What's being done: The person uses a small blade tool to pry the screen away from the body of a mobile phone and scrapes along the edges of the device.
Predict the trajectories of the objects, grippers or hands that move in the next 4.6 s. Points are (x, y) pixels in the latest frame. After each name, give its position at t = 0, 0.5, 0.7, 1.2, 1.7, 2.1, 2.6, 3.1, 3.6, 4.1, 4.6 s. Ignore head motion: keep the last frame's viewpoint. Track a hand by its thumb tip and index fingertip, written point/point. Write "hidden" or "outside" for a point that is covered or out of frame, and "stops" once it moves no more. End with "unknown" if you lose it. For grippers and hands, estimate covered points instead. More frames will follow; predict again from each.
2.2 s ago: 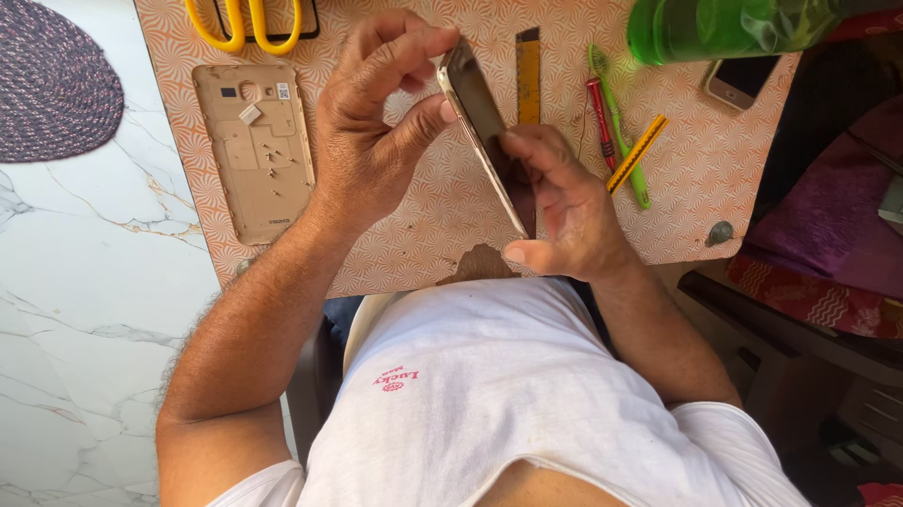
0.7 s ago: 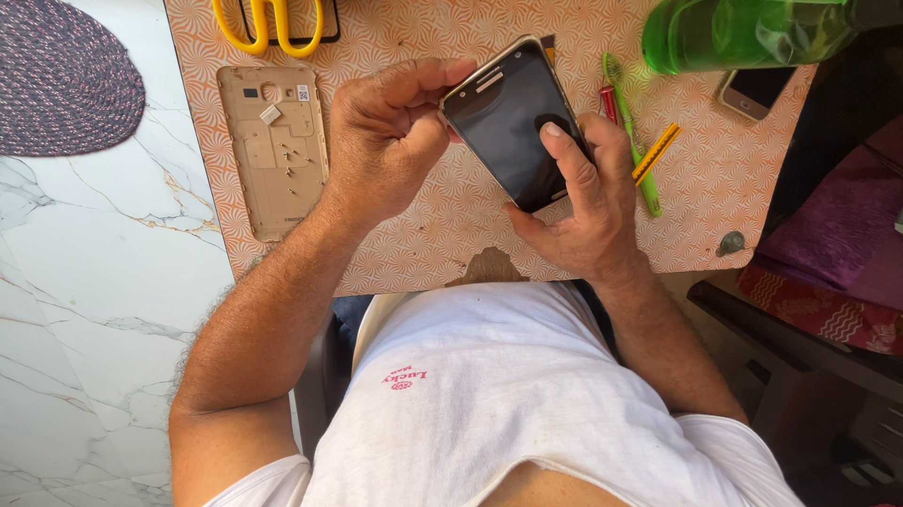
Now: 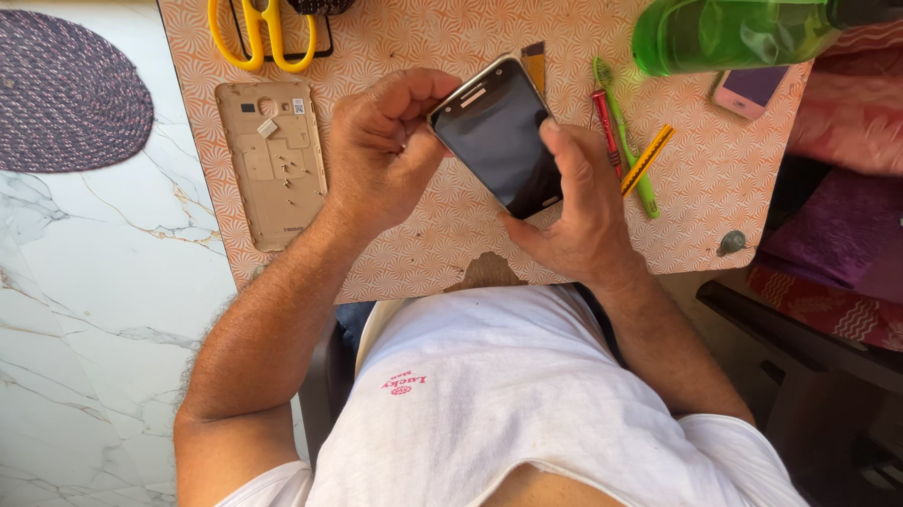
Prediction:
gold-edged smartphone with dark screen: (505, 137) (515, 162) (516, 176) (489, 197) (501, 179) (529, 117) (548, 91) (557, 92) (545, 85) stops
left hand: (431, 125)/(459, 94) (435, 146)/(471, 109) (468, 164)/(483, 143) (464, 137)/(481, 140) (452, 114)/(468, 111) (428, 135)/(443, 107) (433, 149)/(457, 114) (437, 155)/(464, 121) (441, 148)/(466, 110) (451, 154)/(495, 102) (450, 161)/(494, 111)
right hand: (499, 209)/(544, 127) (523, 190)/(541, 161) (523, 203)/(540, 168) (519, 195)/(529, 182) (548, 177)/(556, 146) (584, 117)/(583, 73) (604, 79)/(628, 20) (608, 80)/(642, 9) (636, 30)/(626, 7) (638, 28)/outside (626, 24)/(606, 13)

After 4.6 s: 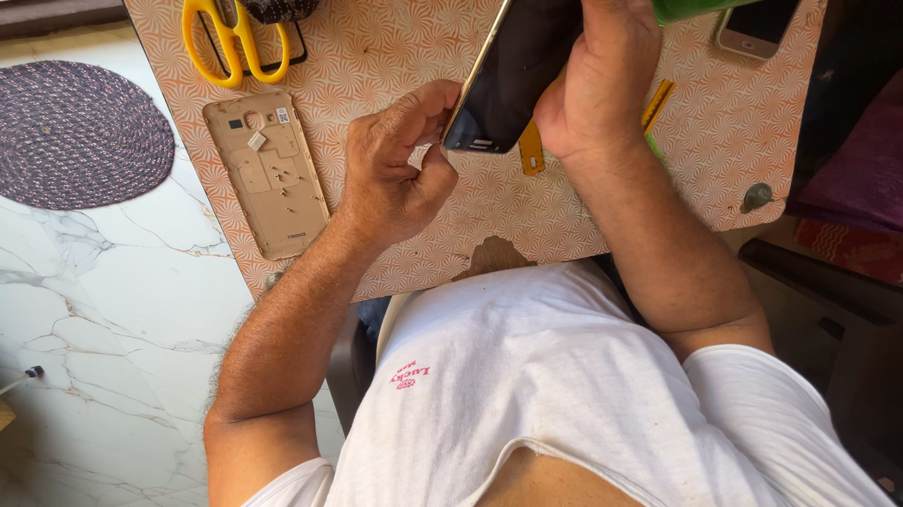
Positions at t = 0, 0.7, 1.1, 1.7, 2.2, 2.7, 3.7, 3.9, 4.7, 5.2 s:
gold-edged smartphone with dark screen: (516, 61) (515, 70) (505, 81) (488, 75) (479, 126) (475, 166) (454, 182) (456, 182) (453, 194) (453, 192)
yellow utility knife: (656, 107) (656, 107) (656, 107) (656, 107) (661, 146) (704, 147) (527, 159) (524, 162) (533, 170) (555, 163)
left hand: (428, 148)/(462, 91) (437, 166)/(472, 109) (447, 156)/(476, 120) (440, 109)/(423, 87) (426, 117)/(420, 95) (444, 113)/(458, 120) (436, 106)/(443, 141) (437, 105)/(440, 143) (446, 116)/(448, 149) (451, 119)/(456, 143)
right hand: outside outside (555, 5)/(540, 16) (587, 47)/(574, 45) (628, 169)/(678, 124) (666, 162)/(674, 151) (507, 146)/(522, 130) (506, 147)/(522, 132) (505, 159)/(527, 149) (523, 157)/(539, 148)

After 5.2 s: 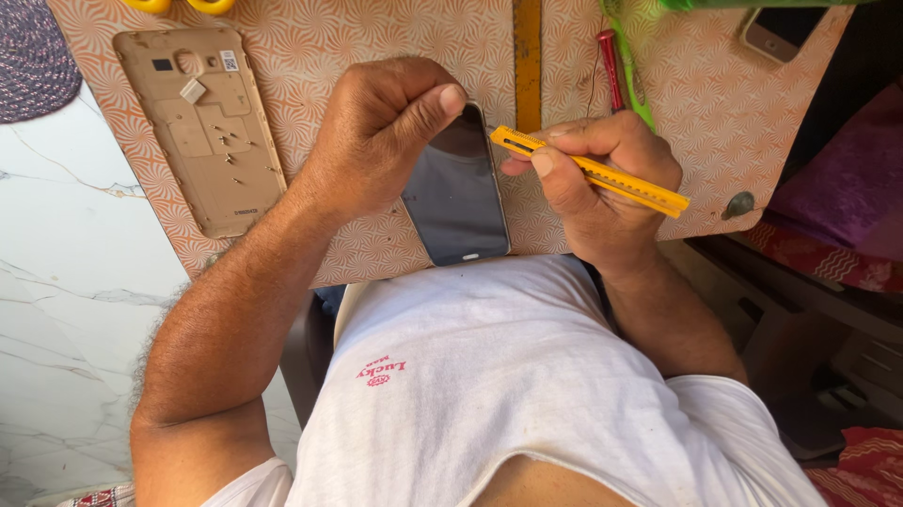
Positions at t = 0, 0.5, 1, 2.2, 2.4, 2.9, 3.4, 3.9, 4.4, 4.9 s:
gold-edged smartphone with dark screen: (453, 180) (456, 188) (460, 187) (473, 189) (472, 190) (491, 184) (493, 190) (489, 195) (482, 200) (482, 202)
yellow utility knife: (590, 170) (597, 161) (603, 166) (626, 190) (626, 191) (620, 177) (621, 185) (610, 184) (605, 174) (604, 174)
left hand: (461, 92)/(460, 119) (467, 101)/(456, 122) (471, 103)/(455, 130) (478, 119)/(478, 145) (478, 119)/(480, 142) (507, 138)/(488, 127) (475, 151)/(493, 133) (486, 142)/(471, 130) (484, 151)/(466, 130) (478, 156)/(454, 142)
right hand: (542, 149)/(561, 140) (549, 148)/(564, 149) (553, 161)/(566, 160) (545, 190)/(566, 175) (545, 191)/(565, 179) (549, 178)/(566, 166) (541, 184)/(565, 170) (533, 187)/(558, 170) (538, 178)/(552, 168) (533, 179)/(551, 169)

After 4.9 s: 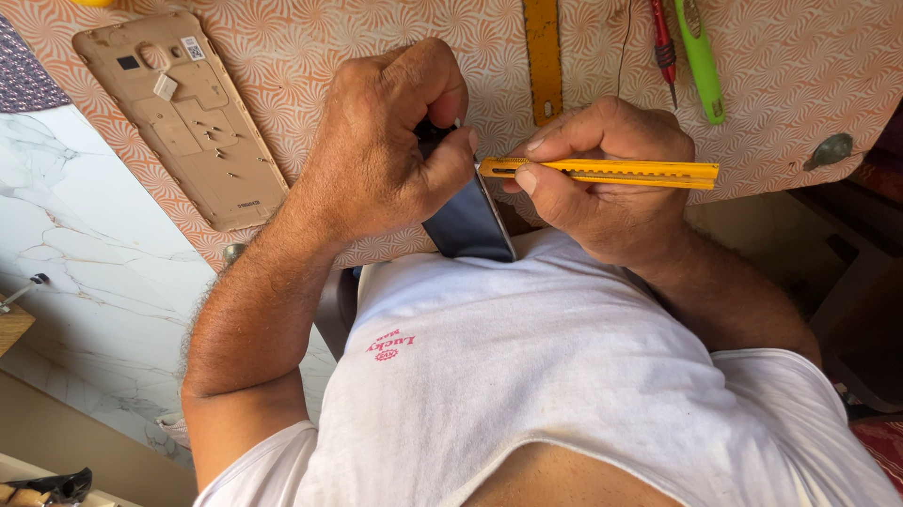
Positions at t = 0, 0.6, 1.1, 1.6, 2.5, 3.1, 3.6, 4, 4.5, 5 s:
gold-edged smartphone with dark screen: (466, 194) (462, 203) (458, 205) (454, 205) stops
yellow utility knife: (600, 172) (606, 200) (608, 193) (584, 209) (581, 198) (580, 200) (580, 199) (577, 215) stops
left hand: (460, 138)/(426, 127) (459, 140)/(422, 126) (460, 137)/(419, 131) (456, 137)/(416, 129) (446, 134)/(413, 127) stops
right hand: (527, 164)/(549, 150) (525, 184)/(554, 170) (526, 172)/(558, 166) (503, 188)/(535, 172) (500, 193)/(525, 173) (508, 198)/(524, 183) stops

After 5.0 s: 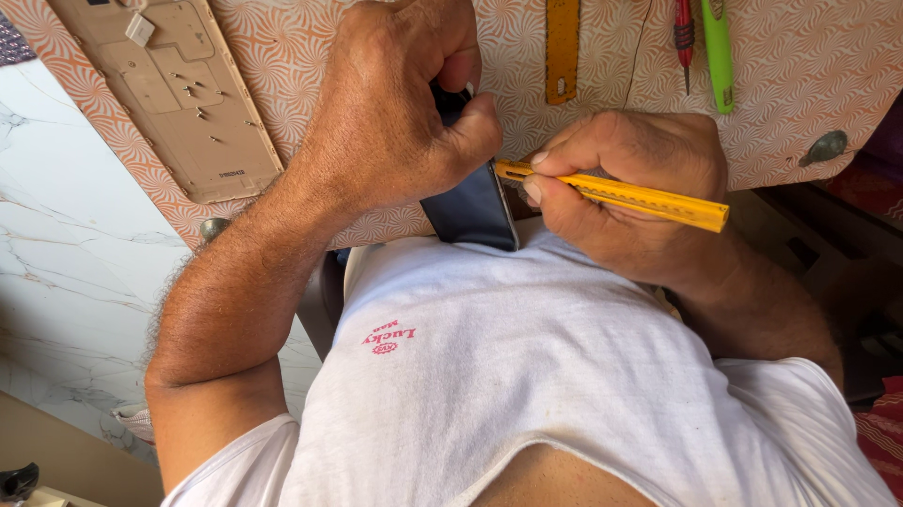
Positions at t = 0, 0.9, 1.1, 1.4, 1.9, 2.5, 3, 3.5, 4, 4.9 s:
yellow utility knife: (612, 193) (607, 200) (609, 200) (607, 204) (604, 216) stops
right hand: (529, 181)/(554, 164) (527, 186)/(546, 174) (531, 191)/(549, 178) (530, 194)/(550, 179) (531, 202)/(557, 186) (529, 203)/(546, 185) (530, 194)/(549, 180) (529, 202)/(552, 185) stops

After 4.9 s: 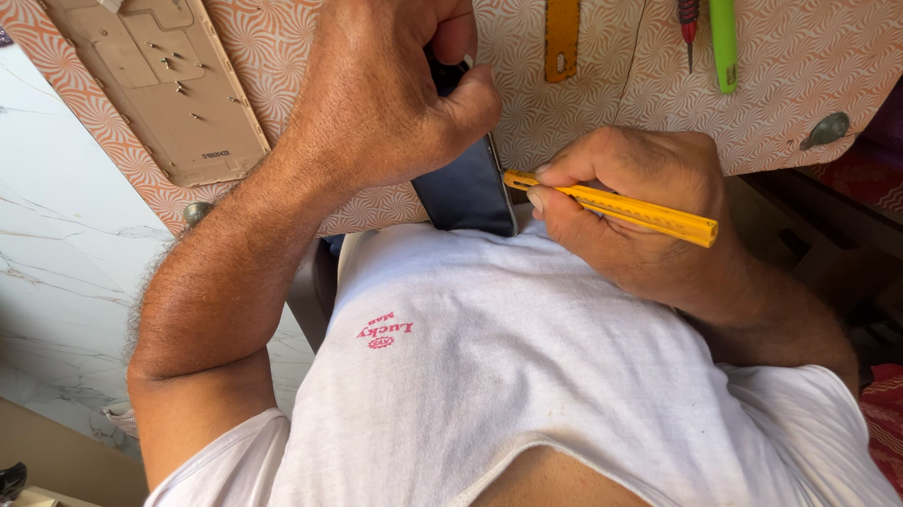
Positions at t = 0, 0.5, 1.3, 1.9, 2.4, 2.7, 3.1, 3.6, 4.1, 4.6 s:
gold-edged smartphone with dark screen: (457, 166) (457, 167) (456, 165) (459, 161) (449, 138) (447, 136) (450, 139) stops
yellow utility knife: (610, 204) (607, 223) (609, 214) (616, 217) (615, 195) (613, 212) (616, 190) (611, 199) (611, 205) (608, 237)
left hand: (478, 77)/(431, 74) (476, 76)/(429, 76) (475, 75)/(427, 72) (472, 71)/(428, 71) (454, 49)/(426, 56) (445, 45)/(422, 53) (457, 48)/(424, 67) (455, 58)/(417, 74) (454, 58)/(429, 70) (456, 57)/(436, 75)
right hand: (537, 197)/(559, 179) (542, 199)/(556, 189) (539, 206)/(558, 188) (544, 210)/(565, 198) (537, 199)/(562, 179) (540, 206)/(560, 195) (538, 200)/(561, 182) (536, 205)/(558, 189) (539, 211)/(556, 195) (535, 214)/(548, 210)

